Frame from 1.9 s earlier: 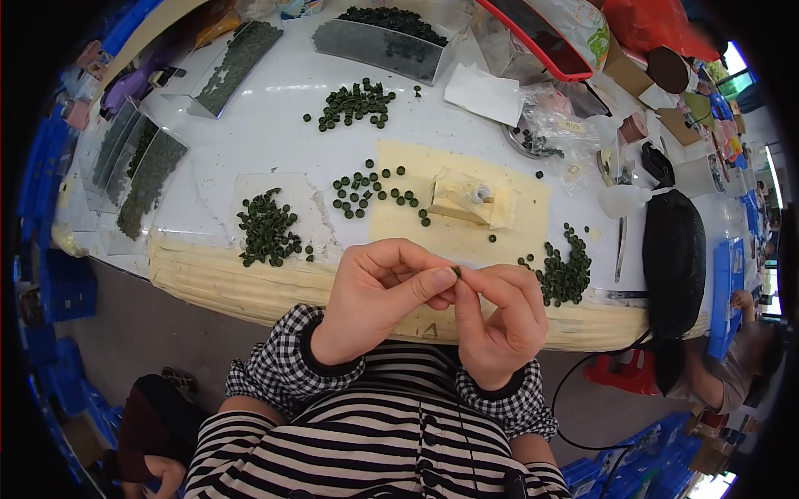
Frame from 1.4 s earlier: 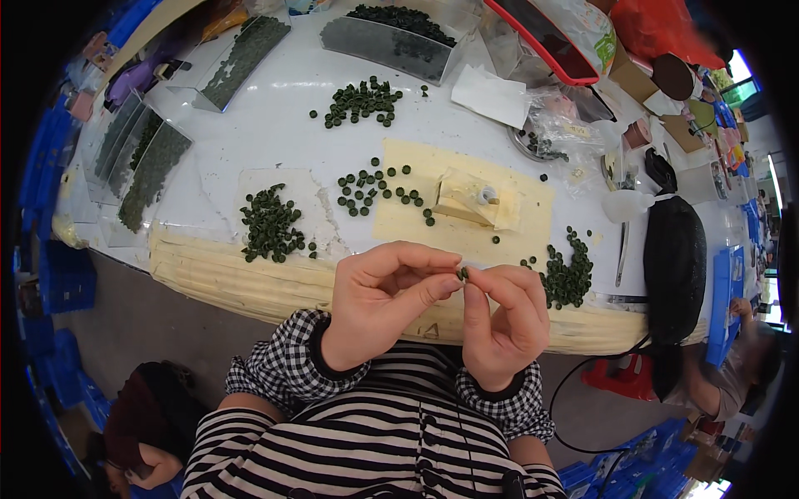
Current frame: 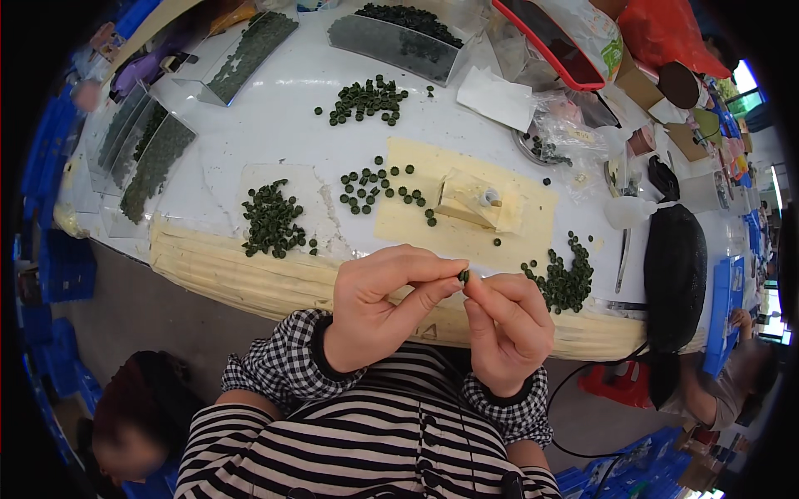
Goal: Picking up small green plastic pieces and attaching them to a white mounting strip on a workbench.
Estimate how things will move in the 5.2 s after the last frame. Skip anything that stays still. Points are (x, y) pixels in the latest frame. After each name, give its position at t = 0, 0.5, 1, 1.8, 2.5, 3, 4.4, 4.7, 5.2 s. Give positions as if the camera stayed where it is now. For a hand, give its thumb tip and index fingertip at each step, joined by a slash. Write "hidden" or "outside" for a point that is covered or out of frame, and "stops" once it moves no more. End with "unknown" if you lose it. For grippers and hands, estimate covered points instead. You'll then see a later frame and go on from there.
small green plastic wheel: (463, 276) (461, 278) (461, 285) (463, 283) (463, 283) (462, 280) hidden (437, 253) (432, 255)
glue applicator needle with tan handle: (496, 203) (496, 203) (496, 203) (496, 203) (496, 203) (496, 203) (493, 256) (489, 256) (517, 201)
right hand: (462, 299)/(471, 274) (462, 300)/(469, 275) (461, 306)/(465, 283) (461, 306)/(467, 279) (461, 306)/(464, 281) (459, 305)/(464, 279) (501, 253)/(505, 244) (495, 252)/(503, 246) (527, 202)/(537, 204)

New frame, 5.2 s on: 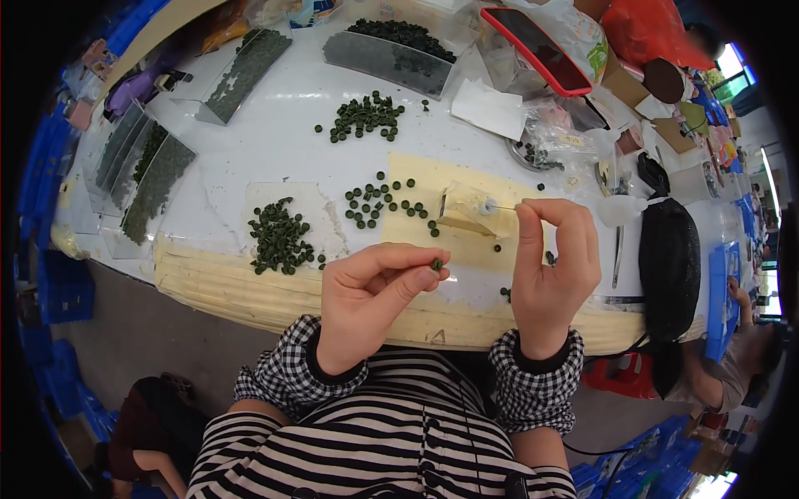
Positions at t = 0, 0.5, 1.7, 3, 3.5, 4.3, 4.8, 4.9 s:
small green plastic wheel: (437, 264) (443, 269) (453, 276) (453, 281) (454, 283) (455, 286) (459, 290) (459, 292)
glue applicator needle with tan handle: (514, 208) (498, 210) stops
left hand: (425, 277)/(435, 254) (430, 282)/(441, 259) (438, 288)/(451, 266) (440, 293)/(454, 271) (439, 293)/(455, 270) (440, 293)/(456, 274) (446, 299)/(458, 276) (447, 299)/(457, 277)
right hand: (523, 208)/(533, 210) (472, 290)/(473, 259) (458, 310)/(459, 277) unknown

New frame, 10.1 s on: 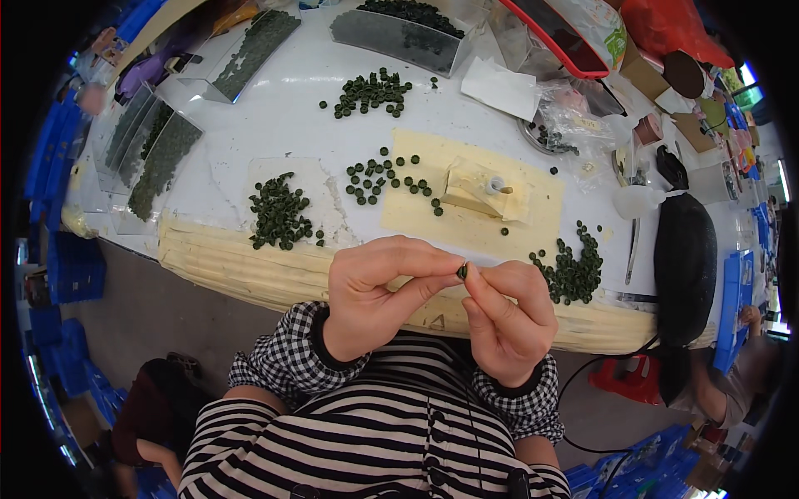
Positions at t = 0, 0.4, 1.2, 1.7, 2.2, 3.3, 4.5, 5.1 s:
small green plastic wheel: (462, 271) (463, 268) (423, 232) stops
small green plastic wheel: (320, 242) (320, 242) hidden hidden hidden (472, 265) stops
left hand: (446, 280)/(457, 260) (447, 276)/(454, 259) (325, 236)/(321, 221) (319, 254)/(316, 238) (371, 270)/(374, 256) (456, 281)/(466, 255) (456, 280)/(471, 260) (455, 278)/(465, 256)
right hand: (459, 297)/(464, 268) (473, 290)/(481, 261) (507, 282)/(517, 277) (498, 283)/(506, 271) (497, 286)/(499, 271) (480, 272)/(487, 258) (483, 280)/(489, 264) (480, 295)/(480, 266)

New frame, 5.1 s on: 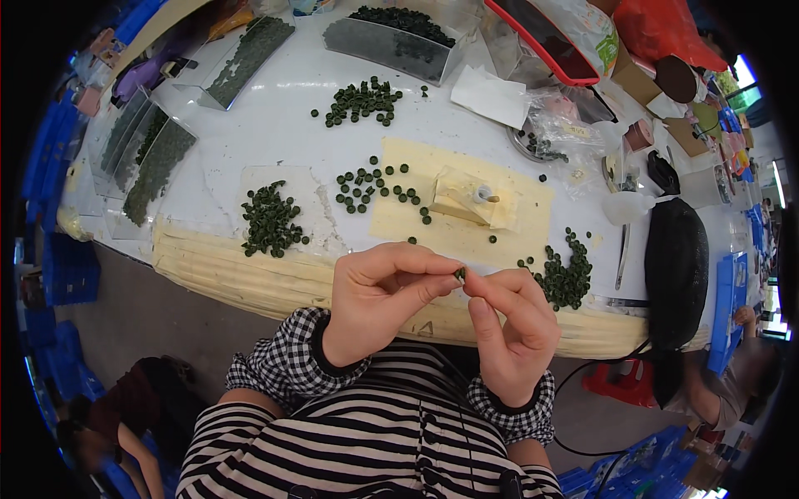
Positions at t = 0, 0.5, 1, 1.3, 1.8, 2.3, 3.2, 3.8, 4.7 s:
small green plastic wheel: (459, 274) (462, 278) (460, 275) (461, 277) (463, 283) (461, 283) (462, 287) stops
small green plastic disc: (462, 273) (465, 278) (464, 275) (464, 277) (465, 283) (464, 283) (466, 287) stops
left hand: (443, 286)/(453, 264) (443, 290)/(458, 272) (444, 288)/(455, 264) (443, 288)/(457, 271) (444, 294)/(459, 274) (443, 295)/(455, 274) (446, 298)/(458, 277) (444, 299)/(455, 283) (445, 302)/(456, 286)
right hand: (468, 302)/(468, 274) (466, 308)/(467, 279) (465, 307)/(468, 276) (463, 305)/(466, 275) (462, 309)/(465, 280) (463, 303)/(464, 280) (461, 309)/(462, 285) stops

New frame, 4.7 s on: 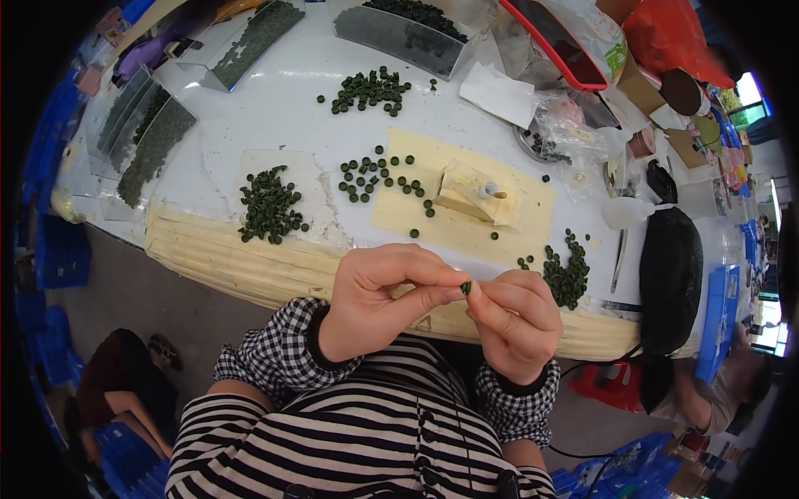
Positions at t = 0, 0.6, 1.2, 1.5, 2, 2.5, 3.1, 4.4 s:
small green plastic wheel: (466, 288) (464, 284) (436, 255) (436, 254) (438, 255) (432, 256) (423, 255) (437, 263)
small green plastic disc: (468, 288) (467, 284) (438, 256) (439, 255) (441, 255) (435, 256) (426, 255) (439, 263)
glue applicator needle with tan handle: (498, 195) (498, 195) (499, 195) (528, 261) (498, 252) (531, 200) (496, 195) (496, 195)
left hand: (445, 296)/(458, 281) (446, 291)/(459, 273) (410, 257)/(439, 245) (416, 256)/(437, 245) (416, 256)/(440, 246) (416, 265)/(427, 243) (410, 268)/(420, 243) (419, 268)/(435, 249)
right hand: (464, 302)/(463, 286) (466, 301)/(469, 280) (506, 207)/(517, 194) (516, 257)/(524, 243) (491, 250)/(495, 240) (531, 204)/(542, 199) (483, 255)/(490, 223) (440, 291)/(441, 260)

